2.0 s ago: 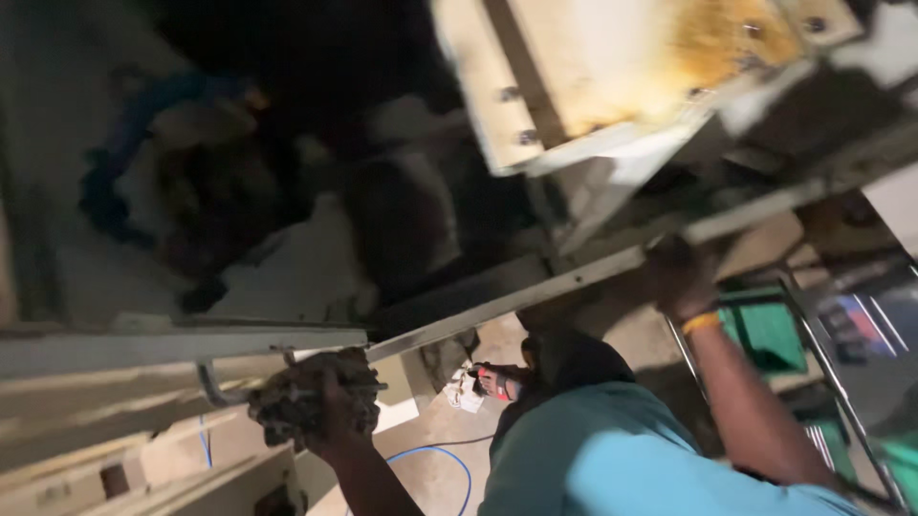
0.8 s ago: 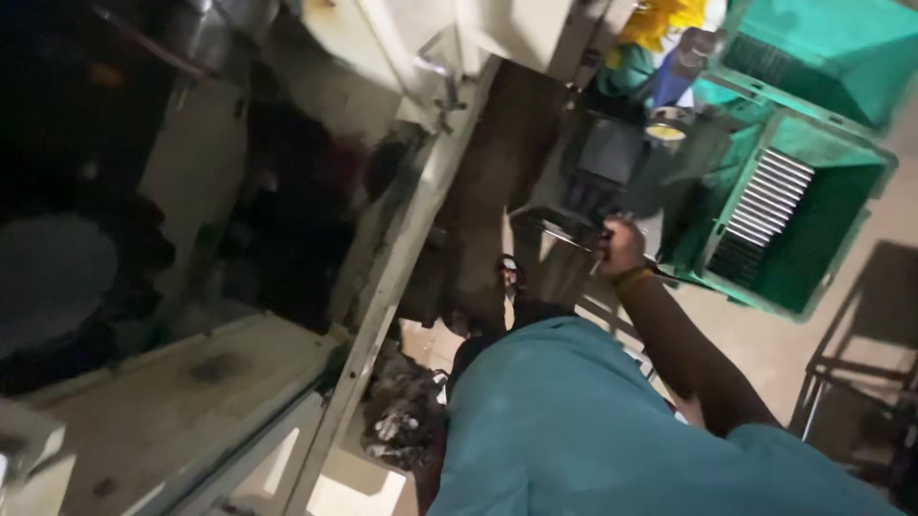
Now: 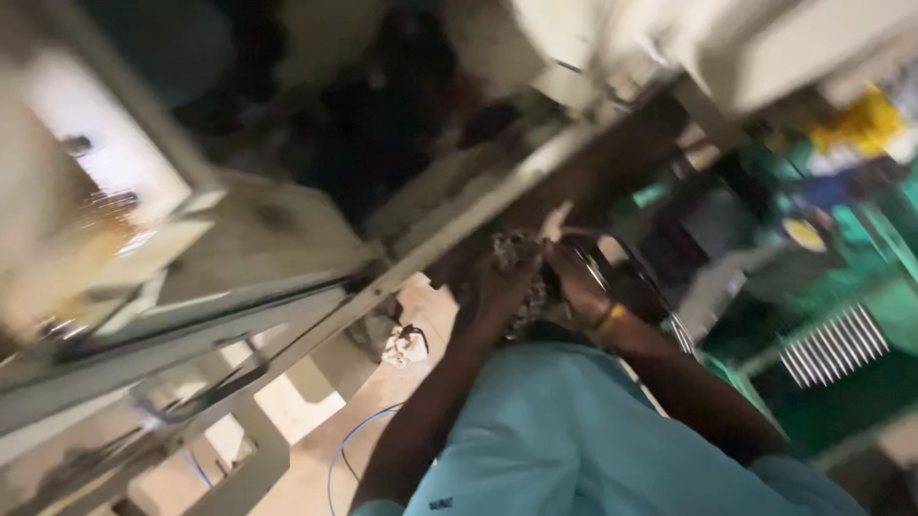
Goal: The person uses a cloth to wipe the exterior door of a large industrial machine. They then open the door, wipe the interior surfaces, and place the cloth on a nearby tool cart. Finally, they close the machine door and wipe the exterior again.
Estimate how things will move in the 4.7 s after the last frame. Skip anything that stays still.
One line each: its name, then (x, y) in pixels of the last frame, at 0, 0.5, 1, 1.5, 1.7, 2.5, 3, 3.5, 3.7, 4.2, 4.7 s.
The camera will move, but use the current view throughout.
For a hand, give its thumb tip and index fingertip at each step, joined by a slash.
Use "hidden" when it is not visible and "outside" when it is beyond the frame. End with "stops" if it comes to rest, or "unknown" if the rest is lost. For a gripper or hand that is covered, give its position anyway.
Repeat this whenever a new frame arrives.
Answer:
dirty patterned cloth: (518, 280) (424, 225) (443, 218) (448, 225) (443, 231) (389, 251) outside outside outside outside (203, 319)
sliding machine door with warning labels: (115, 416) (115, 416) (115, 416) (115, 416) (115, 416) (18, 330) outside stops
sliding machine door with six dark panes: (645, 36) (645, 36) (645, 36) (645, 36) (645, 36) hidden hidden hidden hidden (248, 105) (288, 200)
shiny metal rod: hidden hidden hidden hidden hidden (447, 79) (433, 138) (419, 194) (413, 216) (397, 281) (378, 357)
left hand: (536, 253)/(529, 244) (442, 217)/(432, 209) (464, 215)/(427, 202) (467, 218)/(440, 210) (471, 220)/(449, 215) (409, 261)/(386, 248) outside outside outside (92, 505)/outside (249, 311)/(119, 299)
right hand: (543, 257)/(533, 243) (358, 63)/(352, 56) (326, 55)/(331, 49) (301, 39)/(296, 30) (308, 43)/(293, 33) (423, 99)/(421, 54) (413, 165)/(415, 138) (408, 193)/(412, 179) (386, 194)/(390, 186) (263, 240)/(259, 216) (350, 314)/(338, 292)

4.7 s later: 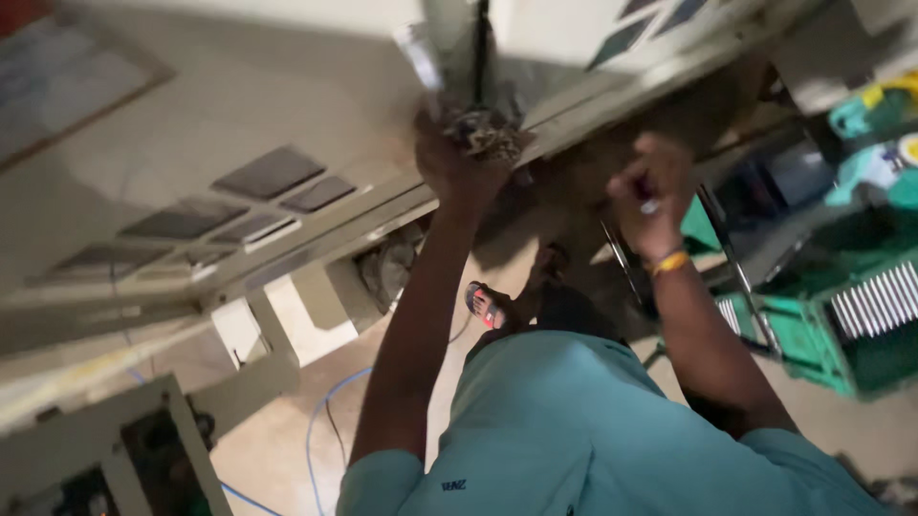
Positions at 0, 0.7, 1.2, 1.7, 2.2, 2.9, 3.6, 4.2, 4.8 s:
dirty patterned cloth: (482, 132) (473, 137) (457, 163) (378, 211) (365, 220) (375, 217) (520, 255) (644, 266) (656, 257)
sliding machine door with six dark panes: (617, 36) (577, 31) (537, 22) (482, 51) (463, 61) (469, 60) (624, 21) stops
shiny metal rod: (647, 201) (569, 216) (795, 221) (877, 236) (863, 239) (850, 233) (804, 238) (739, 319) (779, 330)
dark rectangular snap gauge: hidden hidden hidden (796, 217) (796, 217) (796, 217) (796, 217) (796, 217) (779, 224)
left hand: (522, 139)/(426, 86) (520, 128)/(419, 122) (490, 150)/(410, 145) (425, 202)/(398, 183) (385, 208)/(377, 197) (409, 200)/(376, 205) (538, 253)/(528, 246) (671, 238)/(665, 234) (685, 240)/(687, 233)
right hand: (622, 161)/(655, 119) (574, 231)/(562, 197) (786, 220)/(787, 218) (878, 230)/(884, 226) (839, 231)/(854, 233) (838, 231)/(856, 231) (824, 224)/(824, 232) (733, 324)/(733, 320) (784, 339)/(778, 336)

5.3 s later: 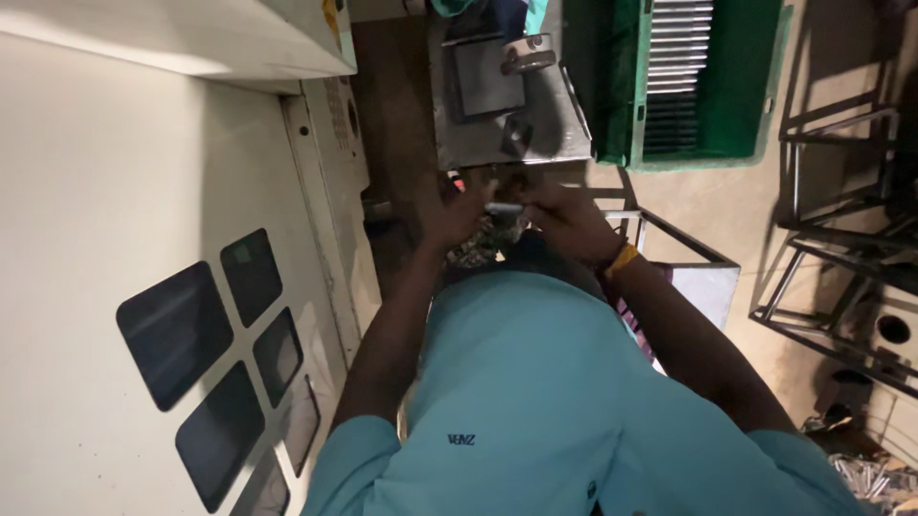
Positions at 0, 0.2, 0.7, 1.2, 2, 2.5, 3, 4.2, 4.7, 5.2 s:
dirty patterned cloth: (479, 241) (477, 241) (475, 229) (471, 229) (469, 182) (459, 216) (469, 228) (468, 206) (480, 218) (490, 228)
shiny metal rod: (508, 209) (507, 203) (501, 187) (505, 194) (578, 169) (540, 167) (507, 195) (605, 107) hidden hidden
black U-shaped snap gauge: (516, 136) (516, 136) (516, 136) (516, 136) (468, 124) (474, 170) (503, 182) (473, 155) (466, 154) (469, 170)
left hand: (479, 203)/(496, 177) (481, 200)/(496, 173) (485, 178)/(493, 167) (483, 178)/(492, 170) (458, 137)/(448, 141) (464, 179)/(459, 169) (490, 181)/(492, 187) (465, 167)/(467, 155) (470, 177)/(469, 170) (474, 198)/(471, 176)
right hand: (527, 209)/(526, 204) (524, 207)/(523, 203) (527, 197)/(526, 194) (517, 205)/(523, 202) (551, 184)/(567, 196) (560, 174)/(554, 177) (528, 199)/(528, 199) (593, 116)/(590, 134) unknown

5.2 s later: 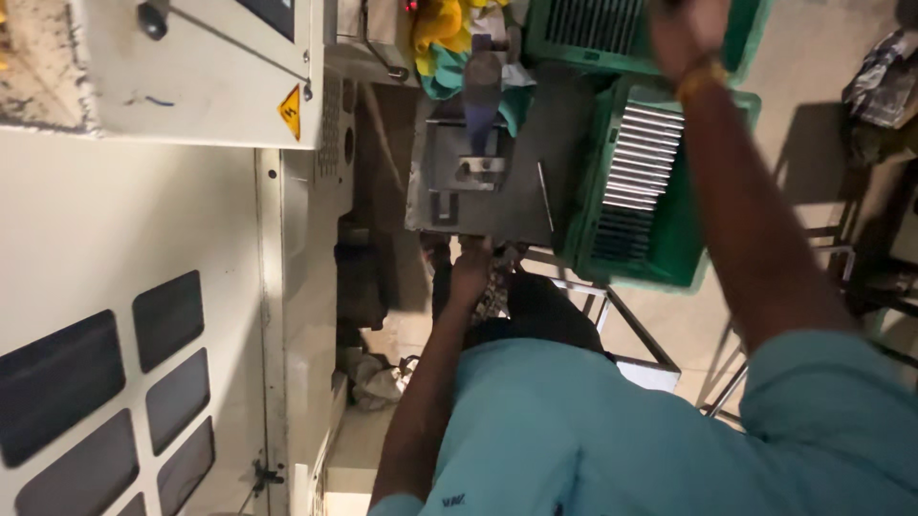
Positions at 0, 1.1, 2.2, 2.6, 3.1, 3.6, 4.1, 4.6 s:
dirty patterned cloth: (493, 291) (490, 276) (527, 263) (499, 250) (490, 267) (498, 297) (500, 290) (501, 254)
shiny metal rod: hidden (544, 249) (595, 273) (585, 267) (557, 248) (535, 274) (545, 271) (599, 216)
dark rectangular snap gauge: (445, 208) (445, 208) (445, 208) (494, 212) (503, 243) (539, 279) (551, 270) (504, 204)
black U-shaped snap gauge: (488, 247) (526, 245) (533, 214) (557, 201) stops
left hand: (487, 256)/(489, 233) (513, 241)/(517, 227) (531, 222)/(532, 219) (489, 210)/(482, 211) (486, 235)/(483, 231) (530, 263)/(542, 248) (537, 260)/(551, 247) (500, 211)/(501, 216)
right hand: outside (551, 271)/(548, 268) (568, 271)/(572, 281) (561, 276)/(563, 291) (566, 268)/(562, 258) (557, 288)/(551, 278) (556, 287)/(552, 286) (575, 220)/(582, 222)

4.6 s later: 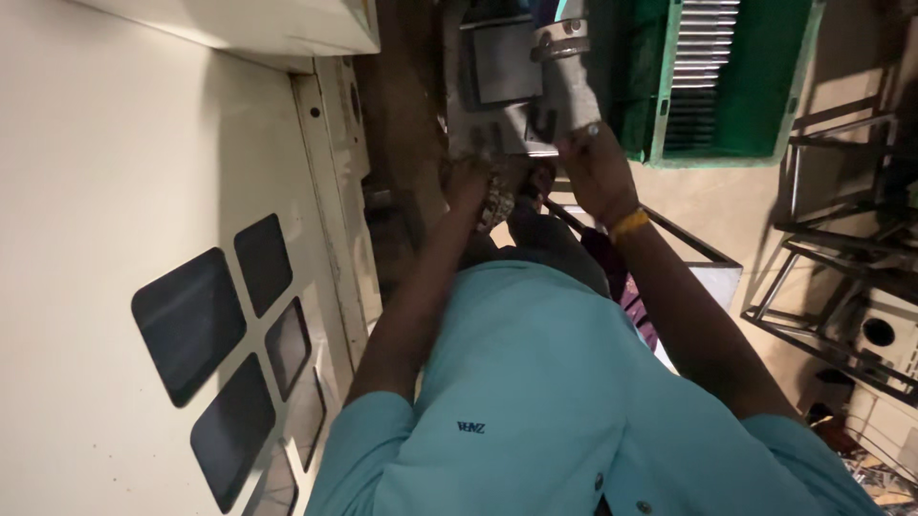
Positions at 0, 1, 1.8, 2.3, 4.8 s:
dirty patterned cloth: (493, 204) (485, 220) (483, 221) (486, 228) (474, 284)
shiny metal rod: (588, 135) (547, 62) (549, 27) (544, 48) hidden
dark rectangular snap gauge: (488, 140) (488, 118) (488, 118) (488, 118) hidden
left hand: (485, 159)/(487, 165) (490, 181)/(492, 172) (479, 177)/(486, 179) (482, 184)/(489, 183) (441, 274)/(435, 260)
right hand: (564, 143)/(571, 145) (524, 71)/(529, 68) (524, 35)/(537, 28) (521, 56)/(528, 59) (505, 214)/(481, 196)

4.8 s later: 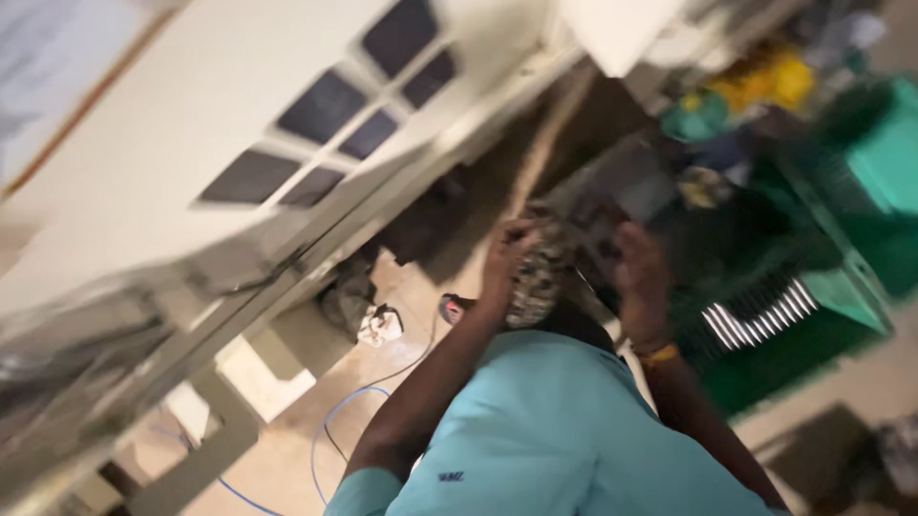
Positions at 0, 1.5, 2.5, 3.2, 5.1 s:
dirty patterned cloth: (535, 269) (87, 389) (136, 331) (127, 435) (187, 356)
left hand: (530, 239)/(532, 227) (141, 352)/(132, 302) (147, 373)/(142, 341) (109, 430)/(111, 416) unknown
right hand: (626, 258)/(625, 231) (42, 378)/outside (119, 344)/(110, 309) (171, 435)/(114, 433) (205, 369)/(175, 338)

